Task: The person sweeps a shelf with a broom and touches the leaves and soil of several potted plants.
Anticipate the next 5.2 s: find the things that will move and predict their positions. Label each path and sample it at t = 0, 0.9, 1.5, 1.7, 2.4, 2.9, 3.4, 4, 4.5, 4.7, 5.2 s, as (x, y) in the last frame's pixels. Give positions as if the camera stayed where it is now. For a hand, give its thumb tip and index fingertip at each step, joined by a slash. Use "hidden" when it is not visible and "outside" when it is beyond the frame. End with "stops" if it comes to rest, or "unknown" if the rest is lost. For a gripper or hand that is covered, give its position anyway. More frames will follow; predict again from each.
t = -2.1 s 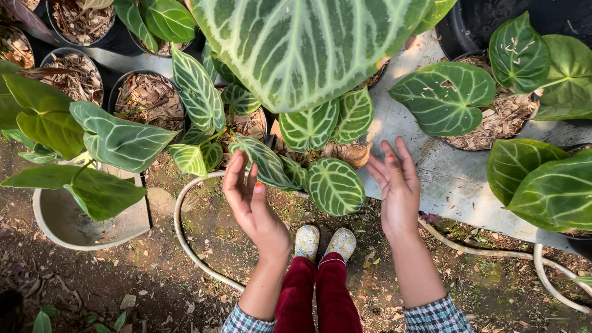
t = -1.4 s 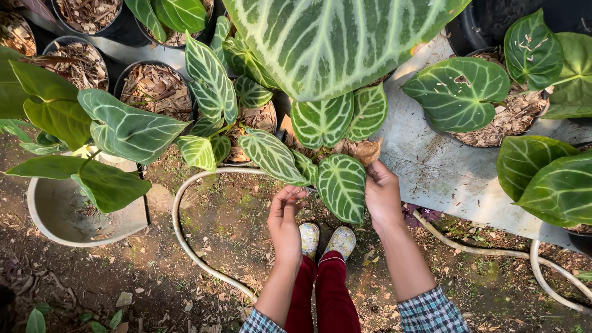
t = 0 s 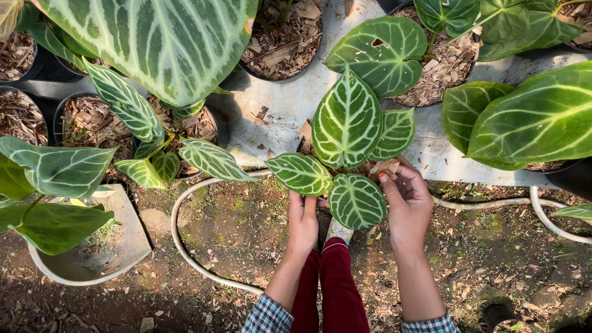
small potted anthurium with dark white-veined leaves: (346, 165) (347, 163) (373, 160) (390, 162) (403, 167) (432, 163) (433, 164) (421, 165) stops
potted anthurium with broad bright green leaves: (544, 139) (544, 139) (544, 139) (544, 139) (554, 133) (548, 143) (537, 142) (533, 141) (546, 127) (553, 128) (572, 138)
left hand: (312, 191)/(311, 177) (310, 184)/(310, 173) (344, 194)/(342, 179) (359, 194)/(354, 179) (367, 192)/(366, 175) (398, 186)/(394, 166) (395, 191)/(393, 176) (387, 194)/(383, 178) stops
right hand: (383, 177)/(390, 164) (410, 185)/(401, 169) (417, 162)/(418, 141) (437, 155)/(439, 142) (575, 158)/(558, 124) (515, 170)/(512, 149) (544, 190)/(541, 180) (525, 166)/(535, 152) (548, 151)/(557, 141) (553, 155)/(562, 147) (588, 209)/(580, 198)

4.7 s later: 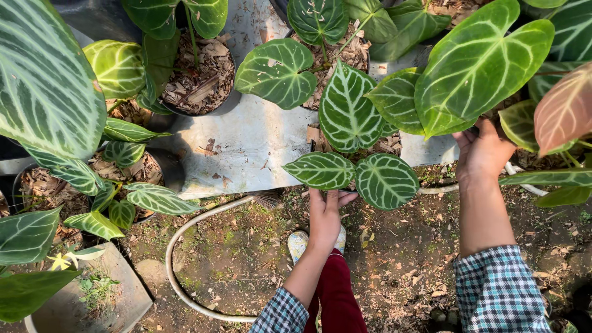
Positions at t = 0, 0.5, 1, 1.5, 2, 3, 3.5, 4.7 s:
small potted anthurium with dark white-veined leaves: (353, 152) (348, 150) (347, 150) (349, 150) (351, 145) (346, 154) (369, 148) (388, 135)
left hand: (333, 184)/(330, 170) (331, 184)/(328, 171) (332, 184)/(330, 171) (331, 181)/(329, 169) (320, 180)/(328, 172) (320, 182)/(325, 174) (346, 175)/(348, 167) (331, 177)/(331, 161)
right hand: (485, 113)/(494, 103) (529, 159)/(527, 149) (542, 152)/(543, 142) (515, 137)/(500, 133) (415, 147)/(421, 130) (386, 173)/(392, 150) (409, 175)/(419, 152) (434, 172)/(411, 161)

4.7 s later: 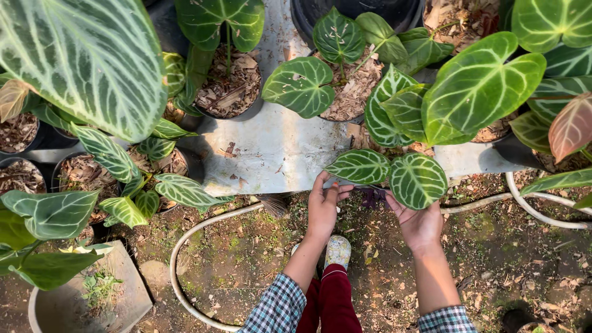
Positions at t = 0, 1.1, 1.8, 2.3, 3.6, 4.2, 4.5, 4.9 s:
small potted anthurium with dark white-veined leaves: (390, 151) (405, 149) stops
brown stick hand broom: (275, 204) (264, 186) (264, 205) (270, 244) outside outside outside outside
left hand: (335, 183)/(336, 168) (274, 182)/(260, 169) (267, 215)/(253, 192) (253, 271)/(241, 237) outside outside outside outside
right hand: (431, 186)/(411, 175) (288, 169)/(277, 169) (292, 197)/(296, 195) (267, 220)/(271, 222) (290, 306)/(278, 282) (286, 326)/(269, 307) (297, 324)/(277, 314) (308, 289)/(298, 297)

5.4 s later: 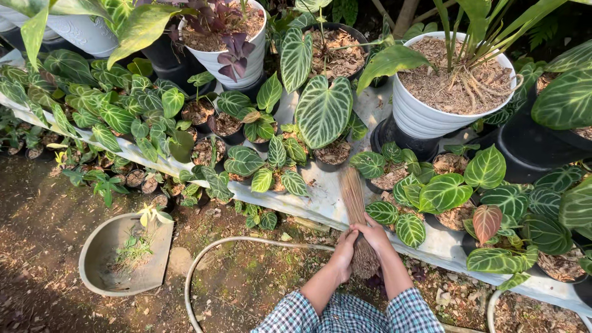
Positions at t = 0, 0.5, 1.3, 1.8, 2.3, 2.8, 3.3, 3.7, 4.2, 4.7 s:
brown stick hand broom: (358, 225) (359, 234) (340, 230) (332, 232) (339, 241) (356, 241) (369, 251) (357, 256) (358, 259) (345, 232)
left hand: (355, 231)/(354, 228) (350, 235)/(369, 243) (334, 237)/(355, 238) (323, 235)/(348, 241) (328, 235)/(349, 236) (346, 240)/(363, 244) (361, 249)/(374, 254) (354, 252)/(364, 258) (351, 252)/(362, 256) (340, 235)/(352, 238)
right hand: (354, 225)/(362, 213) (356, 236)/(359, 225) (340, 228)/(343, 217) (331, 231)/(334, 218) (342, 238)/(343, 224) (356, 246)/(359, 228) (365, 252)/(369, 238) (355, 257)/(359, 244) (362, 260)/(363, 242) (348, 236)/(349, 220)

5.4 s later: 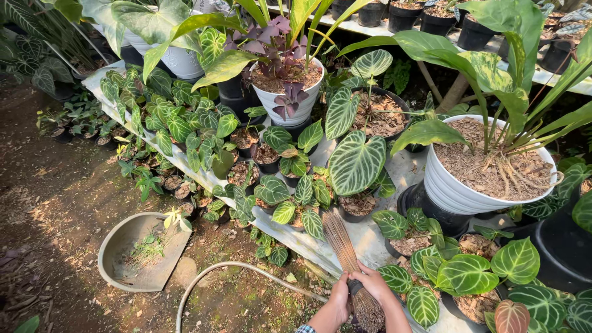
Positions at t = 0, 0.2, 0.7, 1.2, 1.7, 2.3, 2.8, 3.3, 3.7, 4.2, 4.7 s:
left hand: (345, 272)/(357, 279) (346, 272)/(358, 279) (346, 270)/(357, 278) (345, 267)/(357, 272) (346, 267)/(357, 272) (346, 267)/(356, 272) (345, 263)/(356, 268) stops
right hand: (351, 275)/(356, 261) (351, 274)/(357, 261) (351, 274)/(357, 261) (350, 272)/(357, 260) (351, 272)/(358, 262) (349, 272)/(357, 262) (348, 270)/(353, 264) (348, 271)/(350, 266) (348, 271)/(356, 263) (348, 271)/(351, 265) (349, 270)/(346, 268)

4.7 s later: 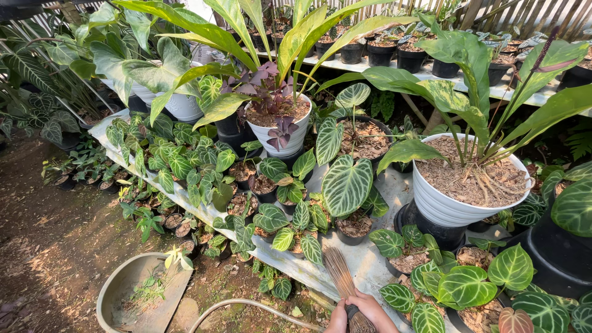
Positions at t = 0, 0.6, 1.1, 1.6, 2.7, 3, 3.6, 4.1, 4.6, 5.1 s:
brown stick hand broom: (347, 295) (347, 296) (347, 295) (351, 303) (338, 303) (331, 300) (347, 268) (367, 238) (368, 251) (354, 277)
left hand: (340, 287)/(354, 291) (341, 286)/(355, 290) (339, 285)/(354, 289) (339, 296)/(361, 310) (330, 304)/(346, 316) (328, 298)/(336, 313) (339, 266)/(351, 281) (362, 231)/(375, 238) (359, 246)/(369, 255) (346, 266)/(359, 279)
right hand: (344, 297)/(342, 296) (343, 296)/(348, 292) (343, 296)/(342, 294) (352, 305)/(351, 295) (334, 310)/(346, 298) (325, 301)/(343, 294) (344, 264)/(361, 264) (364, 226)/(375, 229) (362, 238)/(373, 238) (346, 268)/(348, 274)

